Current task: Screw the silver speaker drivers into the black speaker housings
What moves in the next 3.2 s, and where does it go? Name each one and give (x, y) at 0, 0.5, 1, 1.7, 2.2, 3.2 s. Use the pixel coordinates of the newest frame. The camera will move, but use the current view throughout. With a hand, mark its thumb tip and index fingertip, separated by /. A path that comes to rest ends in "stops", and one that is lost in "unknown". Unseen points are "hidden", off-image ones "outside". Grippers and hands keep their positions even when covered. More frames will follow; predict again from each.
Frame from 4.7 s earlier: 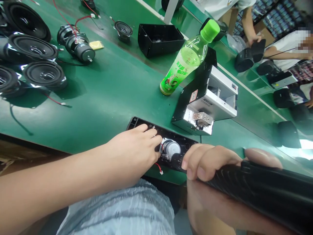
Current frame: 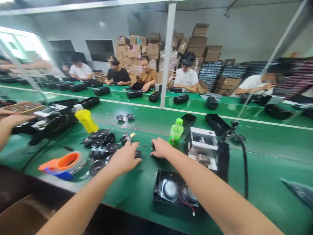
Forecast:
black electric screwdriver: (223, 160) (223, 160) (224, 159) (269, 161) (266, 164) (221, 134)
black speaker housing with two drivers: (177, 191) (177, 191) (177, 191) (193, 194) stops
left hand: (138, 159)/(136, 146) (133, 173)/(132, 170) (160, 187)/(161, 171) (176, 189)/(182, 185) (179, 190)/(183, 184) (182, 191)/(184, 185)
right hand: (149, 151)/(150, 145) (260, 180)/(248, 176) (213, 164)/(219, 156) (304, 161)/(268, 151) (298, 164)/(265, 155) (238, 131)/(217, 127)

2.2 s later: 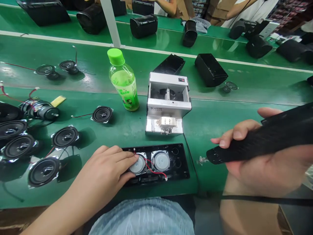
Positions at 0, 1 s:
black electric screwdriver: (267, 137) (200, 72)

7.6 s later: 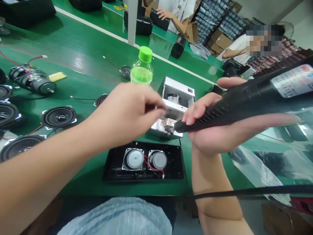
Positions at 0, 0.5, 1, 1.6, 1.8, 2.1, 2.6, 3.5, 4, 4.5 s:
black electric screwdriver: (249, 99) (220, 138) (192, 176) (167, 200) (160, 217) (179, 232) (256, 117) (200, 132) (182, 135) (166, 137)
black speaker housing with two drivers: (144, 161) (148, 163) (149, 161) (148, 163) (148, 162) (148, 163) (156, 162) (154, 160) (151, 159) (150, 160)
left hand: (164, 112)/(165, 115) (134, 159)/(139, 156) (130, 168)/(136, 162) (131, 166)/(134, 163) (130, 167)/(135, 162) (131, 166)/(135, 162) (140, 163)/(144, 161) (140, 181)/(146, 175) (139, 181)/(146, 175) (140, 177)/(145, 174)

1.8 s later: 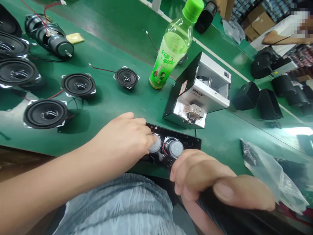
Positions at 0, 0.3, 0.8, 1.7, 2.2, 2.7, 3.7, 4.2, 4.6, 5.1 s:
black electric screwdriver: hidden hidden hidden (302, 111) (268, 112) (238, 112) outside outside (309, 121) (228, 166)
black speaker housing with two drivers: (165, 145) (165, 146) (173, 147) (174, 144) (170, 142) (170, 143) (174, 144) (174, 145) (171, 145) (168, 144)
left hand: (144, 146)/(150, 143) (146, 146)/(150, 143) (155, 145)/(159, 144) (159, 161)/(161, 157) (158, 161)/(161, 157) (159, 158)/(161, 156) (147, 151)/(147, 117) (147, 151)/(148, 118) (150, 154)/(151, 119) (153, 157)/(151, 119)

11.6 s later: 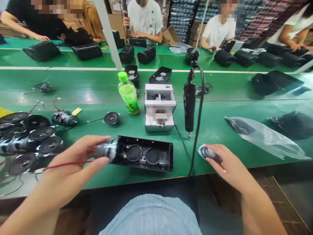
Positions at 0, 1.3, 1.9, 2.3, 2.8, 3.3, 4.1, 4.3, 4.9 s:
silver speaker driver with wire: (209, 154) (192, 176) (154, 156) (153, 155) (151, 151) (151, 147) stops
right hand: (208, 157)/(204, 147) (194, 184)/(194, 162) (156, 164)/(152, 155) (154, 164)/(151, 152) (157, 172)/(160, 141) (157, 158)/(154, 143) (153, 154)/(153, 153) stops

